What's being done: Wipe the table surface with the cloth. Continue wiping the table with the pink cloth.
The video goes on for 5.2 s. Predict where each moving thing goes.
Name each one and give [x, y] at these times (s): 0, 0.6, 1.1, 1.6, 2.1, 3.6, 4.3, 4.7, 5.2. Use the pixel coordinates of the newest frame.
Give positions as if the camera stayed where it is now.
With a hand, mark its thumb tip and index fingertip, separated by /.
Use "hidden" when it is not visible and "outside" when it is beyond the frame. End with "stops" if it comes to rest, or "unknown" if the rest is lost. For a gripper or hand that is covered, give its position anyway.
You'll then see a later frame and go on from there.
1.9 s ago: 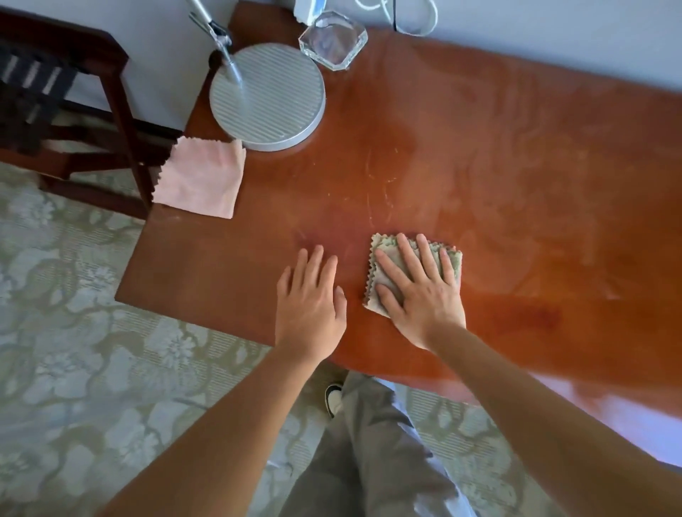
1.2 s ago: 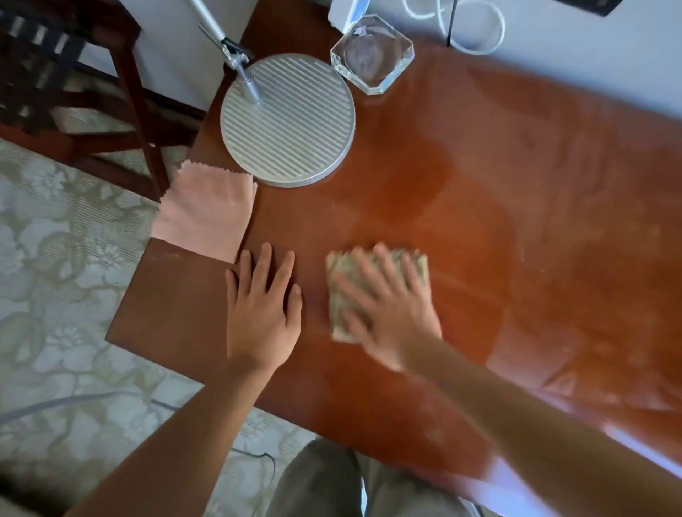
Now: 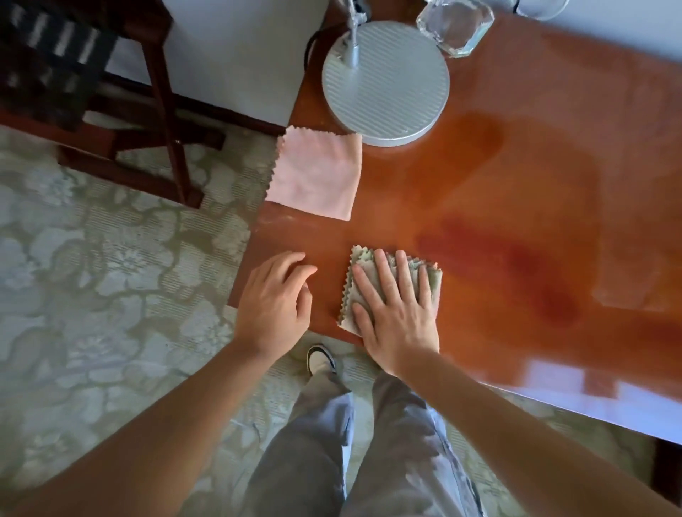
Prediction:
green cloth with zigzag edges: [390, 295] [278, 270] [282, 264] [275, 262] stops
pink cloth with zigzag edges: [317, 173] [315, 170] [401, 198] [381, 249] [374, 295] [555, 286] [540, 245] [504, 216] [483, 199]
left hand: [296, 282]/[305, 269] [270, 259]/[270, 236] [318, 239]/[306, 201] [315, 238]/[313, 208] [335, 230]/[328, 205] [410, 253]/[414, 225] stops
right hand: [357, 304]/[359, 268] [294, 189]/[293, 160] [374, 200]/[375, 176] [349, 253]/[355, 212] [343, 298]/[351, 259] [534, 271]/[553, 243] [518, 228]/[534, 200] [484, 207]/[491, 175] [464, 191]/[470, 161]

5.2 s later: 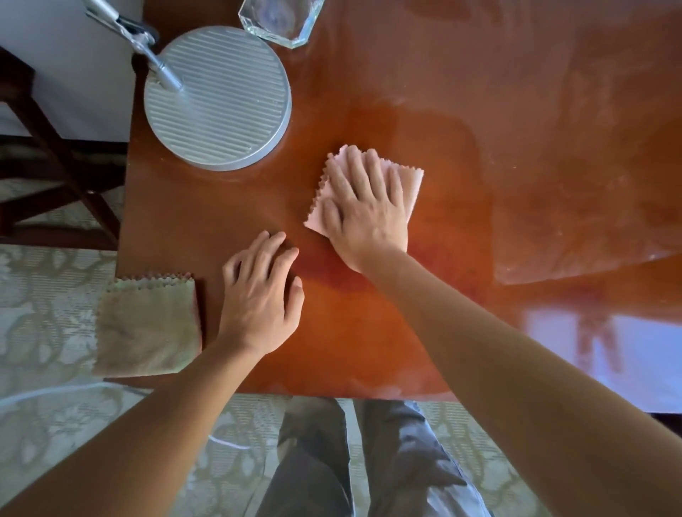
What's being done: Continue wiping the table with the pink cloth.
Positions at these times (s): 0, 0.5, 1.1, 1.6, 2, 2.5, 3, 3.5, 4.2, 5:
pink cloth with zigzag edges: [364, 196] [435, 153] [402, 105] [432, 82] [359, 97] [375, 51] [411, 23] [442, 23] [456, 96] [474, 118]
left hand: [292, 274]/[288, 248] [337, 200]/[328, 169] [338, 199]/[319, 169] [338, 199]/[319, 169] [337, 199]/[320, 172] [372, 144]/[353, 118] stops
right hand: [329, 198]/[335, 160] [404, 145]/[416, 108] [369, 99]/[375, 64] [400, 75]/[404, 43] [323, 98]/[319, 64] [342, 45]/[342, 16] [376, 7]/outside [409, 10]/outside [424, 92]/[426, 61] [443, 120]/[436, 84]

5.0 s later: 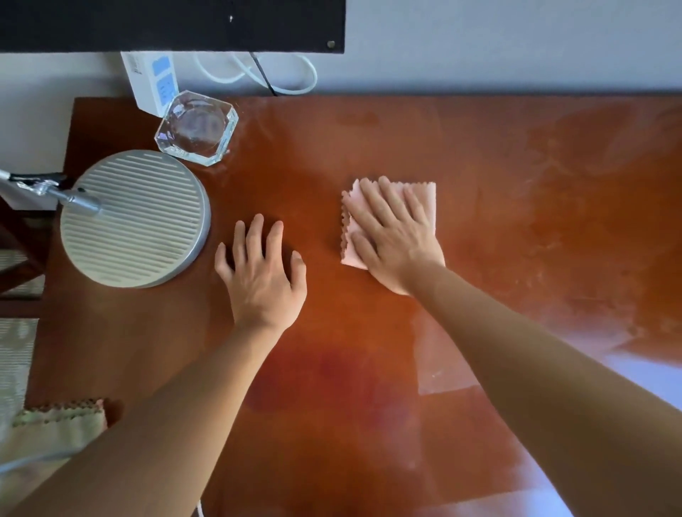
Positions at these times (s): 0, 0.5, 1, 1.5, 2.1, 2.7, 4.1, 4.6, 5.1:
pink cloth with zigzag edges: [389, 224] [412, 133] [418, 181] [411, 246] [410, 303] [406, 332] [402, 477] [414, 481] [450, 490]
left hand: [290, 253]/[272, 227] [340, 244]/[320, 215] [340, 244]/[320, 215] [341, 244]/[319, 215] [342, 245]/[321, 216] [336, 268]/[328, 236] [346, 356]/[344, 322] [345, 357]/[342, 321] [349, 357]/[356, 327]
right hand: [357, 229]/[353, 191] [383, 135]/[375, 107] [389, 188]/[377, 155] [381, 257]/[370, 217] [374, 312]/[370, 270] [371, 338]/[372, 293] [367, 487]/[360, 432] [374, 480]/[371, 428] [410, 477]/[415, 429]

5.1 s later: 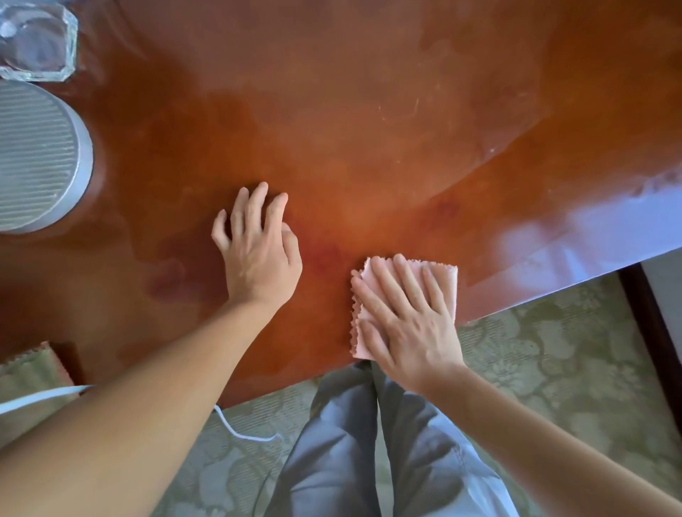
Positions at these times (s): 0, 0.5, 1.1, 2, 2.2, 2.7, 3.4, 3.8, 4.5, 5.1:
pink cloth with zigzag edges: [404, 309] [427, 240] [429, 164] [413, 190] [415, 153] [419, 135] [404, 63] outside outside [418, 42]
left hand: [278, 227]/[277, 199] [357, 179]/[354, 145] [359, 175]/[353, 144] [352, 177]/[339, 148] [352, 175]/[340, 147] [349, 147]/[339, 114] [341, 85]/[316, 67] [342, 86]/[317, 66] [343, 88]/[316, 69] [344, 91]/[327, 68]
right hand: [366, 312]/[360, 271] [393, 242]/[391, 201] [393, 165]/[393, 128] [381, 203]/[368, 168] [382, 170]/[364, 138] [392, 154]/[373, 126] [376, 80]/[354, 56] outside outside [386, 52]/[373, 27]

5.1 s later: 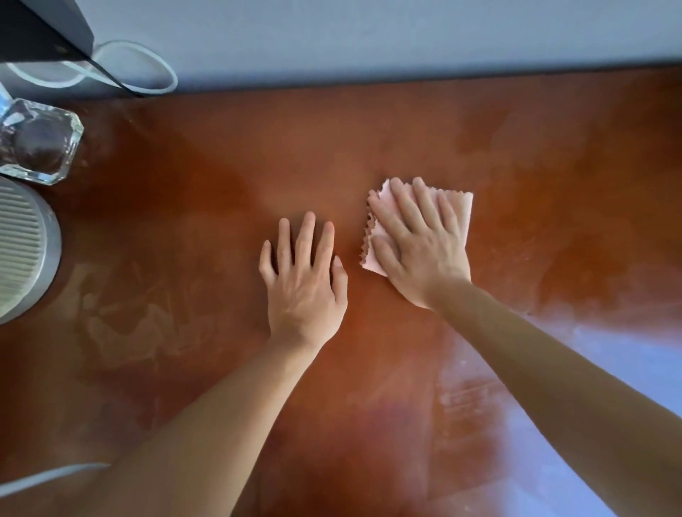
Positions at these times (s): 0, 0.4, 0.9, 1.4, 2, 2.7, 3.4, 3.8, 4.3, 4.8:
pink cloth with zigzag edges: [417, 231] [446, 148] [457, 158] [452, 270] [454, 301] [453, 345] [446, 392] [423, 487] [486, 488] [506, 450]
left hand: [330, 259]/[321, 226] [390, 266]/[384, 232] [394, 268]/[387, 232] [392, 269]/[384, 234] [392, 267]/[384, 232] [390, 276]/[391, 239] [376, 367]/[373, 326] [373, 365]/[371, 328] [451, 359]/[446, 318] [450, 360]/[447, 320]
right hand: [381, 236]/[378, 198] [408, 143]/[410, 109] [424, 151]/[425, 117] [415, 269]/[413, 232] [418, 302]/[415, 263] [415, 347]/[413, 300] [410, 394]/[410, 345] [384, 496]/[383, 442] [447, 484]/[450, 433] [472, 441]/[479, 395]

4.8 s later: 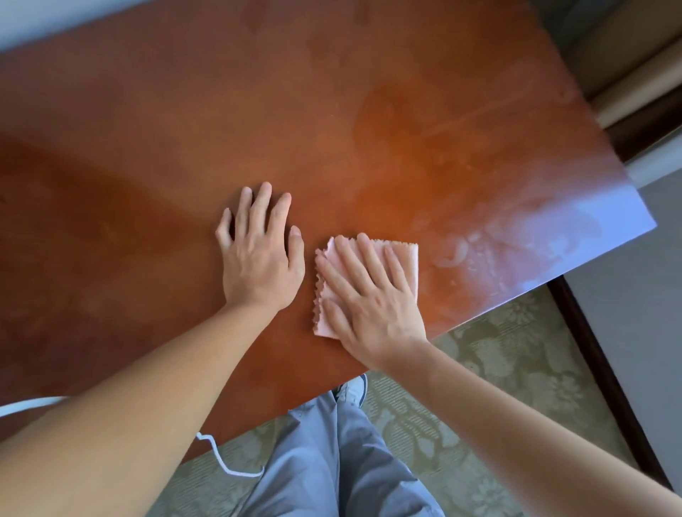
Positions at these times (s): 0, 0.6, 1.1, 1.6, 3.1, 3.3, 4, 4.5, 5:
pink cloth with zigzag edges: [365, 288] [352, 258] [337, 157] [328, 136] [278, 95] [274, 71] [310, 31] [321, 60] [324, 19]
left hand: [288, 227]/[280, 196] [289, 230]/[282, 198] [290, 230]/[283, 197] [288, 228]/[275, 201] [246, 142]/[225, 122] [245, 141]/[225, 121] [246, 143]/[223, 120] [252, 135]/[224, 124] [293, 135]/[252, 117]
right hand: [332, 291]/[328, 250] [319, 265]/[310, 225] [301, 169]/[294, 135] [298, 154]/[278, 126] [247, 111]/[228, 86] [248, 93]/[225, 71] [279, 42]/[261, 19] [292, 76]/[271, 53] [293, 28]/outside

